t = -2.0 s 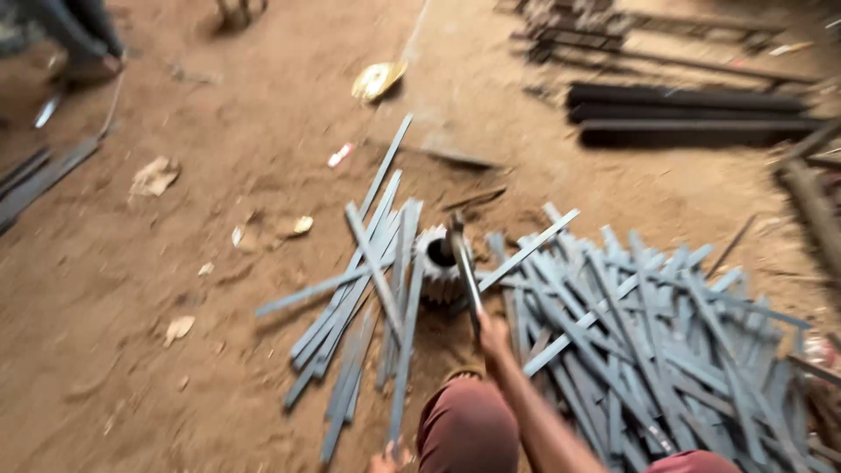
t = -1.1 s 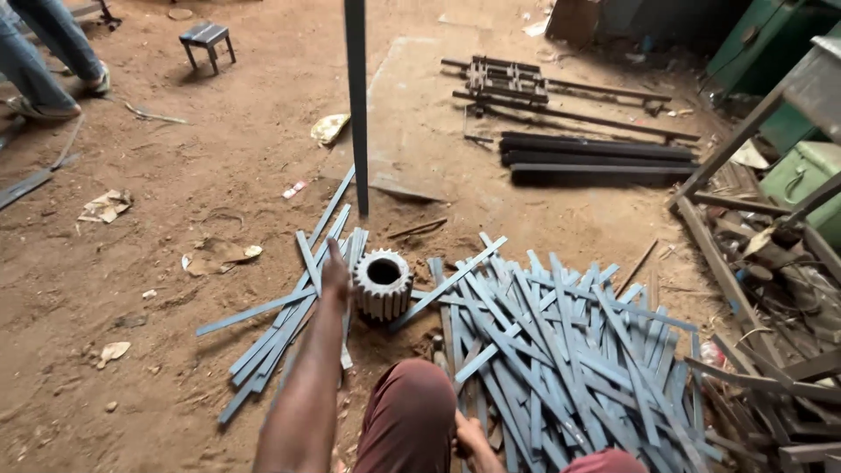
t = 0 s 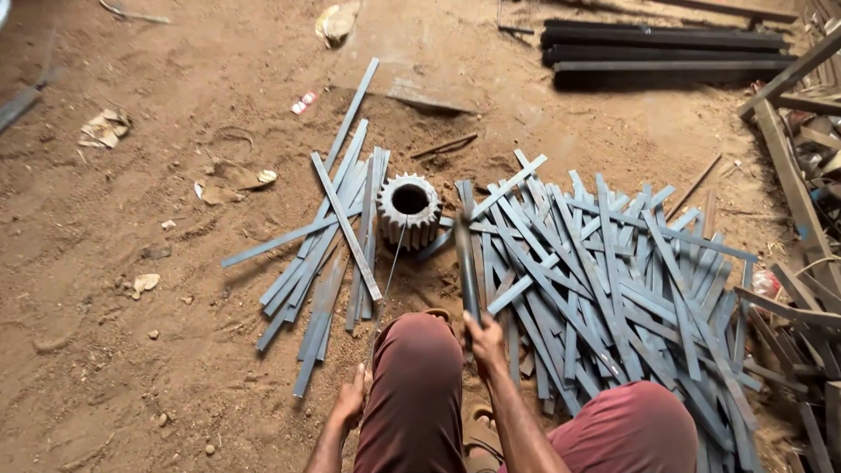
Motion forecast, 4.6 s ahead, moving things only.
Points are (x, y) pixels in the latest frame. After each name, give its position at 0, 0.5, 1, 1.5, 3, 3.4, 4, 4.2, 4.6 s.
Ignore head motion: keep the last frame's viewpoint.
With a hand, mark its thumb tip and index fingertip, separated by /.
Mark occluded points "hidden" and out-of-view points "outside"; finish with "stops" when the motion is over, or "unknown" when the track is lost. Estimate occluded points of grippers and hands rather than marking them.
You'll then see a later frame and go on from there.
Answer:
hammer: (468, 269) (428, 234) (486, 155) (442, 276) hidden hidden (425, 218) (457, 156) (476, 169)
flat blue-grey metal strip: (390, 282) (389, 291) (377, 309) (376, 305) (410, 238) (397, 283) (405, 221) (403, 235) (402, 256)
left hand: (361, 365)/(366, 399) (359, 371)/(348, 387) (357, 379)/(352, 404) (359, 369)/(347, 384) (404, 302)/(411, 322) (389, 333)/(378, 334) (392, 291)/(397, 316) (393, 307)/(392, 333) (389, 333)/(392, 361)
right hand: (463, 319)/(463, 329) (439, 277)/(436, 285) (473, 245)/(459, 242) (457, 313)/(451, 323) unknown

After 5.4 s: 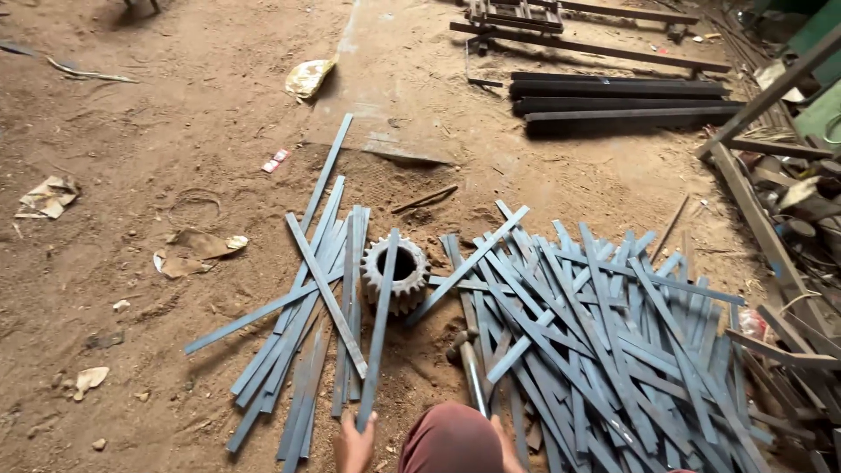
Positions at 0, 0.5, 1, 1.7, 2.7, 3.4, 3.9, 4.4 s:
hammer: (473, 378) (476, 380) (479, 381) (482, 385) (471, 277) (433, 267) (466, 376) (484, 398)
flat blue-grey metal strip: (378, 328) (428, 268) (404, 284) (415, 280) (396, 285) (380, 342) hidden hidden
left hand: (373, 412)/(362, 422) (423, 338)/(393, 317) (404, 364)/(395, 366) (420, 306)/(438, 307) (377, 365)/(379, 393) (363, 428)/(361, 458) unknown

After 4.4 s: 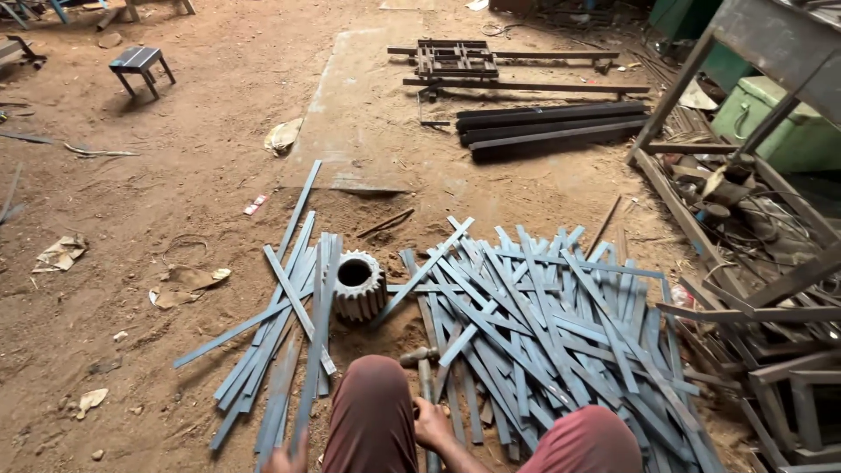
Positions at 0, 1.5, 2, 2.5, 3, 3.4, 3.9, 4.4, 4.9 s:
hammer: (426, 392) (429, 378) (429, 378) (429, 378) (429, 378) (429, 378) (441, 416) (422, 363) (428, 285)
flat blue-grey metal strip: (297, 307) (291, 302) (293, 302) (283, 203) (310, 304) (330, 347) (338, 345) (334, 330) (332, 355)
right hand: (404, 413)/(410, 404) (531, 423)/(540, 410) (532, 414)/(543, 400) (511, 418)/(517, 403) (537, 425)/(545, 410) (515, 429)/(524, 411) outside/(468, 453) (417, 399)/(422, 410) (359, 298)/(367, 290)

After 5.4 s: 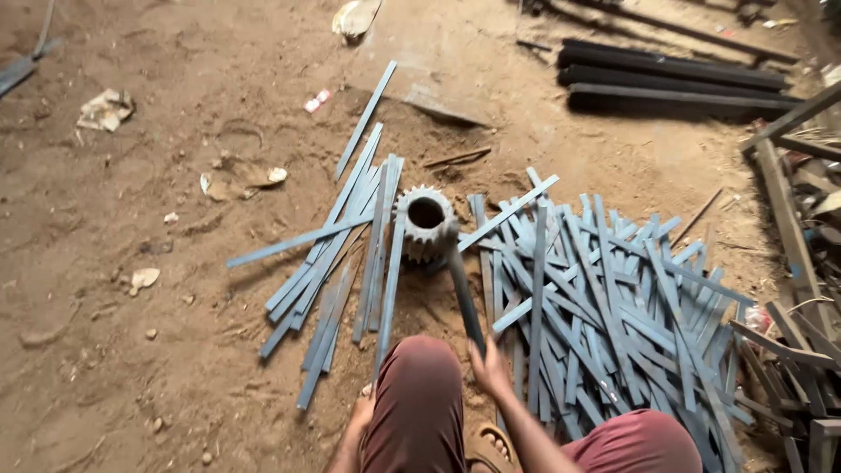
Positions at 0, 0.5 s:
left hand: (378, 374)/(375, 398) (370, 364)/(375, 381)
right hand: (466, 341)/(472, 343) (469, 353)/(469, 365)

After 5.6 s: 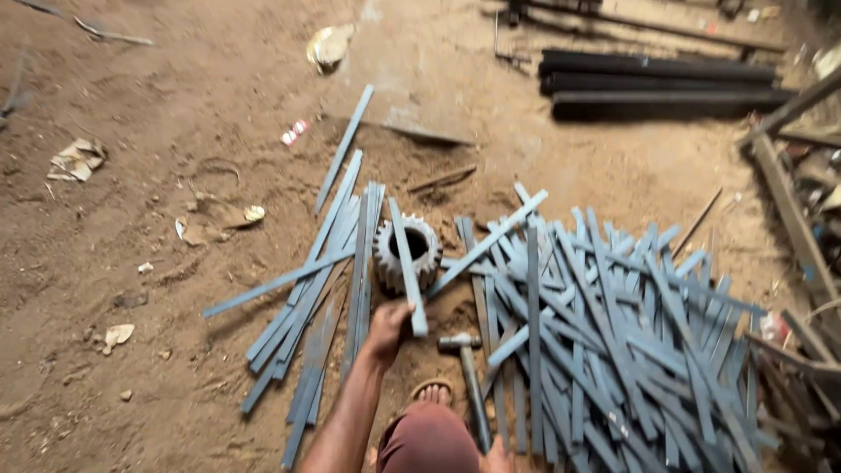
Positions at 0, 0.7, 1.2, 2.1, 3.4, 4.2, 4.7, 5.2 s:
hammer: (473, 392) (467, 386) (536, 257) (470, 357) (520, 305) (460, 221) (464, 355) (441, 227)
flat blue-grey metal strip: (407, 265) (389, 274) (387, 298) (392, 294) (403, 281) (399, 304) (385, 331) (373, 337)
left hand: (410, 302)/(421, 304) (388, 344)/(394, 355) (369, 395)/(372, 429) (378, 376)/(377, 403) (377, 365)/(380, 397) (373, 400)/(374, 437) (355, 402)/(369, 436) (353, 419)/(371, 452)
right hand: (469, 448)/(494, 441) (458, 424)/(462, 433) (495, 344)/(503, 341) (471, 396)/(481, 400) (468, 314)/(466, 301) (450, 282)/(461, 277) (462, 403)/(471, 400) (430, 318)/(453, 286)

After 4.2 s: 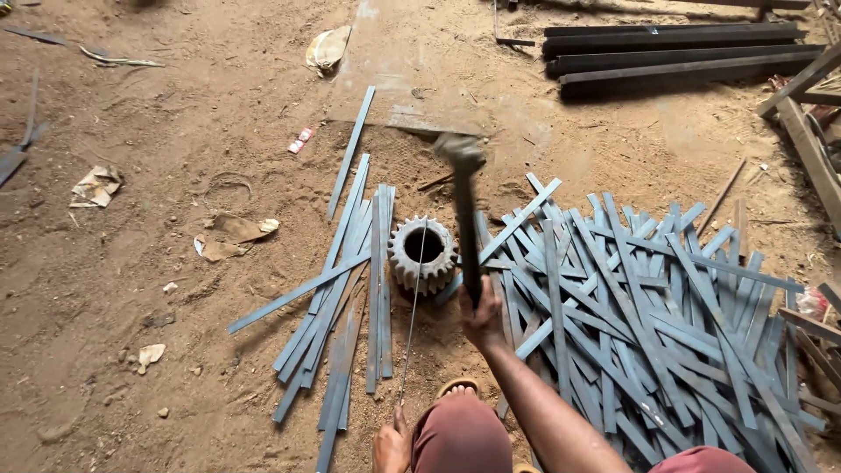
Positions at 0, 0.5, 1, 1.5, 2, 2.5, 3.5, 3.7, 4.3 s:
hammer: (467, 223) (483, 355) (447, 233) (466, 324) (507, 375) (512, 383) (508, 382) stops
flat blue-grey metal strip: (414, 309) (403, 337) (392, 343) (395, 347) (389, 143) (407, 268) (434, 279) (416, 281) (436, 274)
left hand: (396, 407)/(402, 444) (380, 410)/(396, 443) (379, 427)/(399, 459) (382, 421)/(400, 454) (380, 299)/(379, 308) (427, 311)/(422, 310) (442, 306)/(455, 302) (423, 334)/(429, 345) (441, 300)/(457, 304)
right hand: (462, 286)/(473, 280) (486, 404)/(495, 400) (444, 326)/(465, 291) (476, 372)/(487, 344) (511, 409)/(522, 383) (510, 421)/(525, 395) (504, 441)/(526, 402) stops

